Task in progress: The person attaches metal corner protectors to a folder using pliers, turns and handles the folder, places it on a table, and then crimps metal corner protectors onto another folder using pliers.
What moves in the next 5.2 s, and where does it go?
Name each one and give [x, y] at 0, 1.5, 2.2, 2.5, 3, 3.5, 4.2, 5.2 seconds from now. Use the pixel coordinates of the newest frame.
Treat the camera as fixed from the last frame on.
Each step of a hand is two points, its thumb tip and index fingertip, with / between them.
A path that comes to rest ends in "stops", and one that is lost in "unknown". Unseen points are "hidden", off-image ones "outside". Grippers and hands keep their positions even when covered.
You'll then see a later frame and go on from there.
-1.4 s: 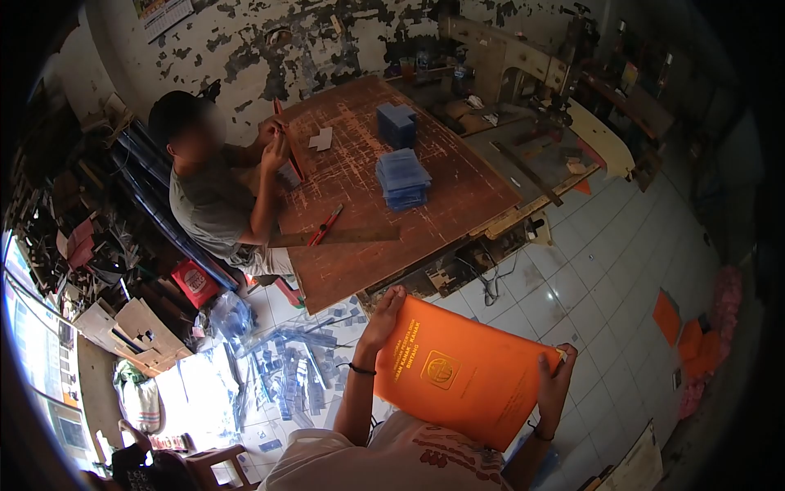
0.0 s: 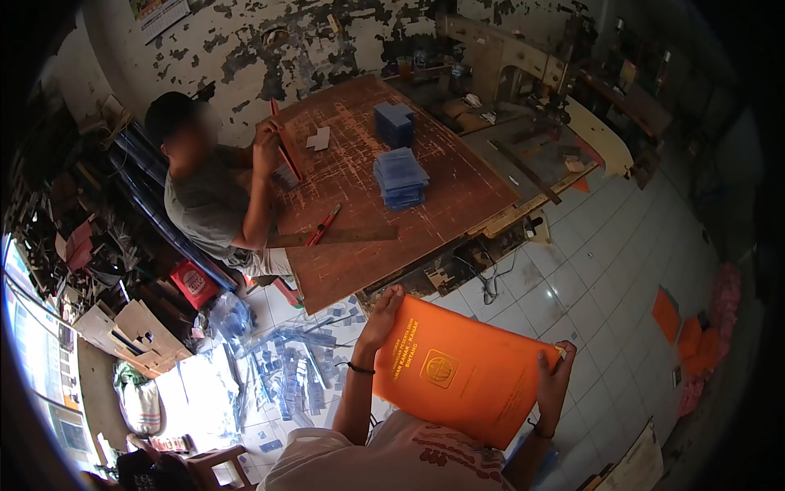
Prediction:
orange folder with gold lettering: [464, 369] [464, 371] [464, 372] [463, 374] [463, 374] [458, 372] [447, 367] [423, 354]
left hand: [400, 292]/[406, 296] [399, 292]/[405, 296] [399, 292]/[406, 297] [399, 295]/[404, 300] [418, 311]/[411, 298] [409, 300]/[404, 299] [393, 300]/[389, 299] [350, 306]/[344, 303]
right hand: [543, 352]/[556, 344] [543, 355]/[556, 346] [542, 357]/[557, 347] [543, 359]/[557, 349] [542, 362]/[553, 353] [517, 382]/[522, 372] [503, 393]/[509, 382] [486, 364]/[488, 351]

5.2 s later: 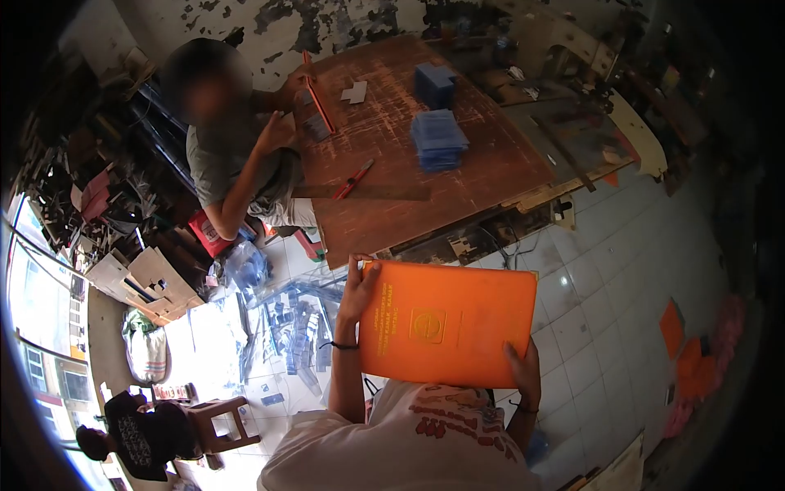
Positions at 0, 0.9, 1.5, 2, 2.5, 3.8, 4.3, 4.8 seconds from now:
orange folder with gold lettering: [446, 324] [473, 313] [546, 197] [547, 195] [665, 403] outside outside outside
plain orange folder with gold corners: [316, 98] [316, 98] [316, 98] [396, 244] [464, 278] [530, 387] [533, 406] [571, 455]
left hand: [378, 264]/[371, 261] [411, 267]/[415, 267] [378, 284]/[386, 253] [373, 274]/[378, 261] [438, 304]/[452, 295] [534, 416]/[534, 403] [533, 423]/[533, 411] [566, 450]/[569, 450]
right hand: [507, 343]/[510, 329] [533, 342]/[533, 330] [572, 221]/[571, 219] [577, 226]/[576, 225] [638, 439]/[644, 431] outside outside outside

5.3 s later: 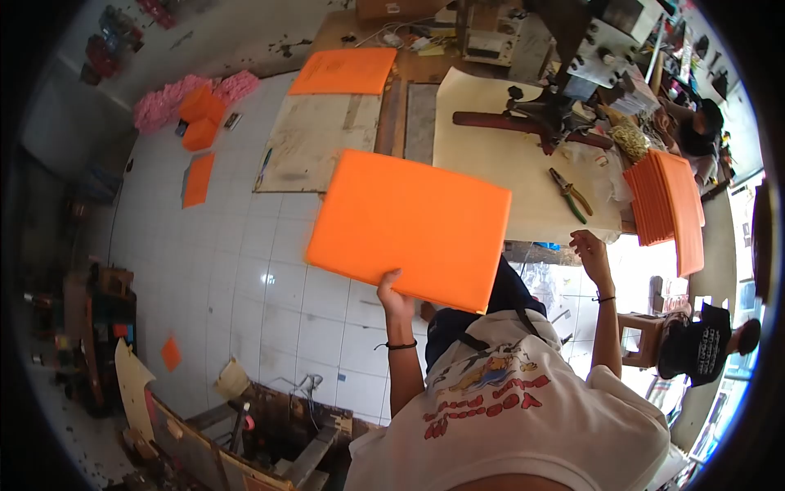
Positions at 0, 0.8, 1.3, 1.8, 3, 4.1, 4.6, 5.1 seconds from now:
plain orange folder with gold corners: [411, 230] [484, 196] [496, 195] [505, 202] [499, 214] [492, 215] stops
left hand: [395, 271]/[397, 254] [479, 229]/[477, 225] [504, 227]/[511, 229] [525, 239]/[527, 242] [541, 241]/[540, 236] [530, 244]/[529, 240] [536, 241]/[533, 240] [528, 241]/[527, 236]
right hand: [578, 236]/[573, 237] [547, 213]/[545, 208] [550, 214]/[553, 209] [577, 215]/[578, 207] [539, 236]/[537, 227] [537, 225]/[534, 220] stops

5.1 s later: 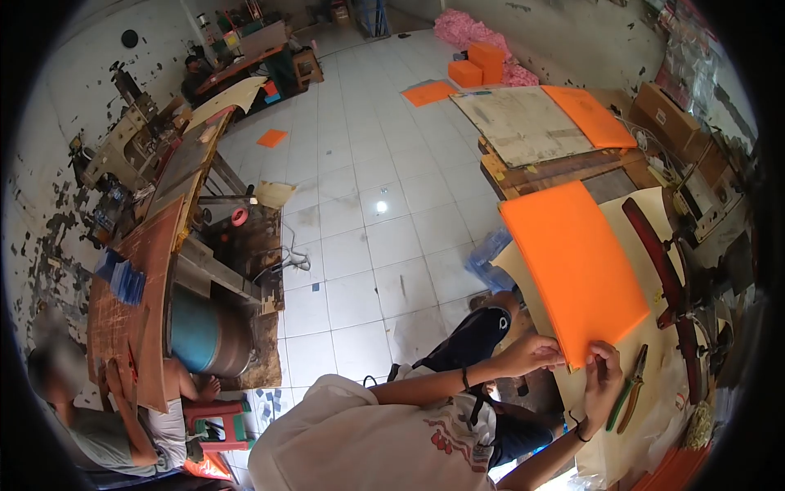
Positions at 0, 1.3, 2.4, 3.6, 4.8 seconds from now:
plain orange folder with gold corners: [574, 266] [576, 267] [579, 268] [596, 274] [585, 274]
left hand: [563, 359]/[566, 359] [550, 328]/[555, 330] [509, 208]/[502, 204] [584, 315]/[588, 300] [532, 285]/[539, 269]
right hand: [593, 356]/[594, 349] [590, 358]/[595, 349] [571, 374]/[590, 353] stops

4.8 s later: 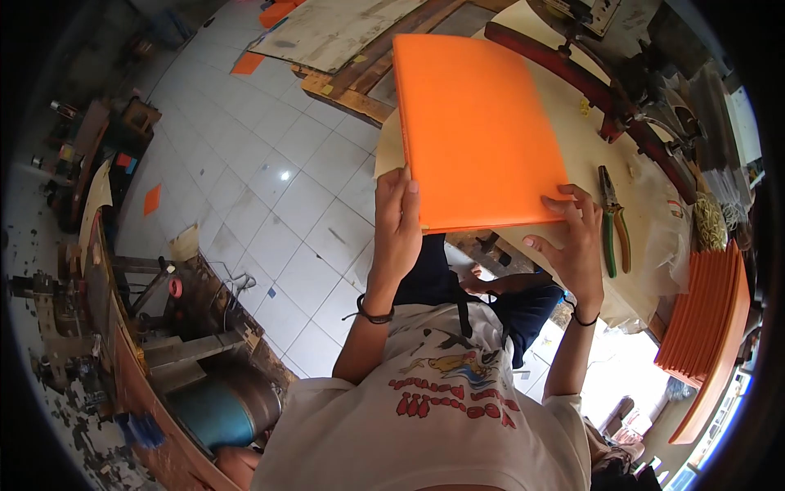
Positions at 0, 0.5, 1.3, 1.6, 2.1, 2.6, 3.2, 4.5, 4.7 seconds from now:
plain orange folder with gold corners: [476, 133] [476, 134] [486, 146] [485, 144] [488, 157] [481, 152] [478, 151] [470, 146] [470, 147]
pliers with green and yellow handles: [612, 215] [612, 215] [620, 223] [567, 290] [469, 310] [463, 302] stops
left hand: [416, 185]/[416, 160] [420, 205]/[429, 196] [437, 216]/[440, 212] [442, 213]/[450, 213] [440, 224]/[450, 223] stops
right hand: [532, 242]/[550, 203] [556, 232]/[567, 209] [628, 258]/[612, 257] [558, 323]/[535, 329] [457, 356]/[447, 326] [451, 348]/[442, 320] [446, 344]/[439, 316] [456, 347]/[447, 330] [454, 341]/[456, 323]

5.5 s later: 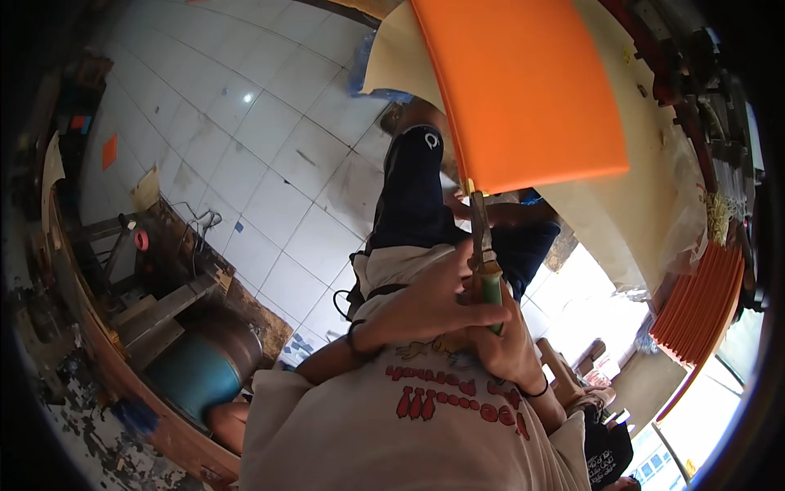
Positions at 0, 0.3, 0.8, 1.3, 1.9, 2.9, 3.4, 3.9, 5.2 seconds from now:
left hand: [498, 300]/[492, 256] [505, 323]/[503, 283] [507, 314]/[504, 283] [503, 315]/[498, 268] [452, 198]/[462, 184] [462, 192]/[467, 171] [462, 192]/[467, 172] [459, 191]/[465, 172] [518, 306]/[508, 283]
right hand: [474, 320]/[473, 285] [474, 316]/[473, 278] [473, 311]/[469, 277] [467, 314]/[474, 273] [478, 333]/[468, 285] [490, 328]/[468, 283] [487, 325]/[467, 280] [486, 325]/[471, 280] [485, 316]/[482, 273]

